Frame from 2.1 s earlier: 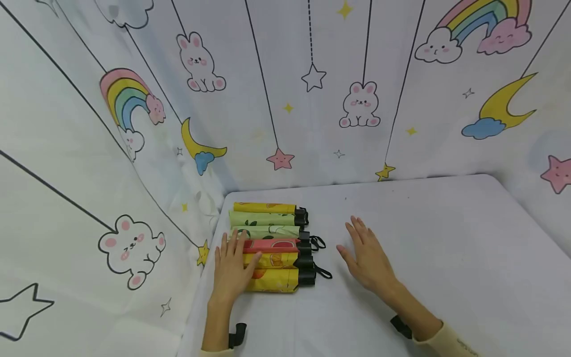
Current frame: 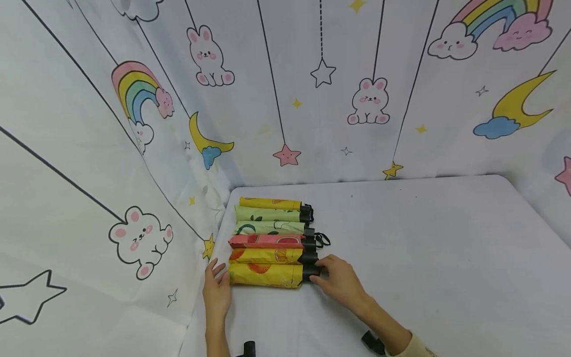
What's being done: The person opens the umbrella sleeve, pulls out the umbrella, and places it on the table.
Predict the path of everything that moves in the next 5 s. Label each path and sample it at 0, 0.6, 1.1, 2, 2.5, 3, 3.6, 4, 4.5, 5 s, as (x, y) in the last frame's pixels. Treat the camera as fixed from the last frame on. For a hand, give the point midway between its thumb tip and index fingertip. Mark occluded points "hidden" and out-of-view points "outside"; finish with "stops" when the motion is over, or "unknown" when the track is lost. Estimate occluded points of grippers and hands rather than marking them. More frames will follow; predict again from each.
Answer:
right hand: (315, 274) (316, 275) (315, 277) (309, 274) (308, 274) (311, 272) (324, 274) (332, 274) (343, 276) (354, 276)

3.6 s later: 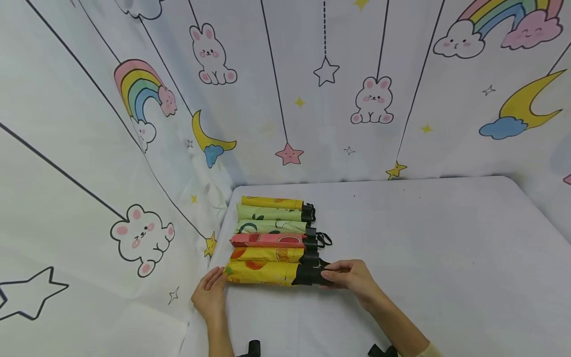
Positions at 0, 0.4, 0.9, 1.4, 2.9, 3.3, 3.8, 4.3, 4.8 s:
black folded umbrella with yellow tip: (310, 275) (313, 274) (318, 276) (322, 276) (339, 282) (345, 286) (353, 294) (353, 304) (353, 302)
right hand: (325, 274) (333, 274) (344, 277) (355, 276) (386, 283) (396, 288) (405, 295) (404, 303) (403, 302)

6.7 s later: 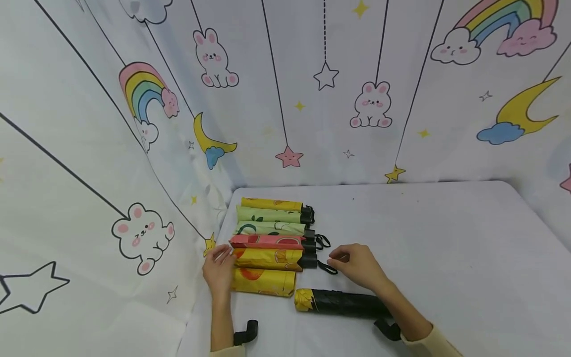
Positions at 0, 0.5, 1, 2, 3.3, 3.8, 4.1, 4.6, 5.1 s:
black folded umbrella with orange streak: (309, 261) (309, 261) (308, 261) (307, 261) (300, 254) (300, 251) (302, 252) stops
right hand: (330, 262) (321, 255) (313, 259) (314, 264) (303, 252) (307, 249) (311, 248) (317, 248) (320, 249)

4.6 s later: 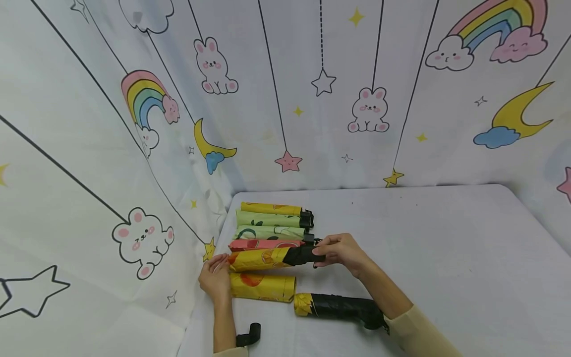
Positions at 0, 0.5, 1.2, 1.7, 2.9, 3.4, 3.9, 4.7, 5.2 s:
black folded umbrella with orange streak: (303, 255) (305, 256) (308, 258) (312, 261) (318, 264) (322, 267) (325, 269) (335, 273) (343, 277)
right hand: (316, 252) (319, 253) (325, 257) (331, 259) (348, 262) (358, 266) (366, 268) (381, 272) (394, 277)

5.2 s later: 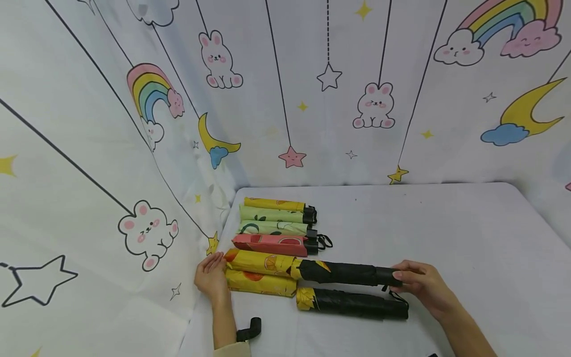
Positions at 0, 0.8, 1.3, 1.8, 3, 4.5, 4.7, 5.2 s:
left hand: (220, 256) (219, 257) (221, 255) (220, 248) (228, 236) stops
right hand: (397, 274) (398, 280) (395, 286) (390, 275) (359, 240) (320, 243) (319, 246) (315, 249)

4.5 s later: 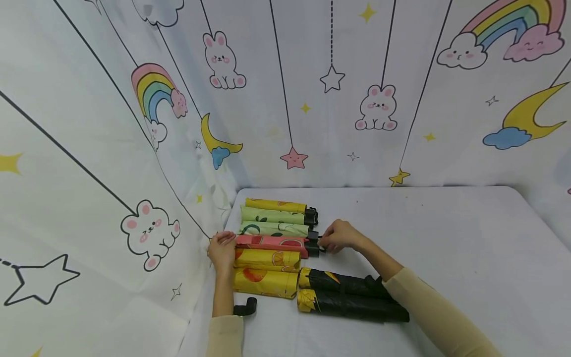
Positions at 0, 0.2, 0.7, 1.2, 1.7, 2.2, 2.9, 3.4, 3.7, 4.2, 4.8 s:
black and pink folded umbrella: (312, 247) (312, 247) (311, 247) (309, 245) (305, 241) (301, 241) (301, 241) (302, 241) (303, 240) (306, 242) (309, 241)
right hand: (321, 245) (320, 248) (316, 250) (316, 245) (308, 239) (305, 241) (305, 241) (307, 239) (310, 238) (314, 239) (321, 239)

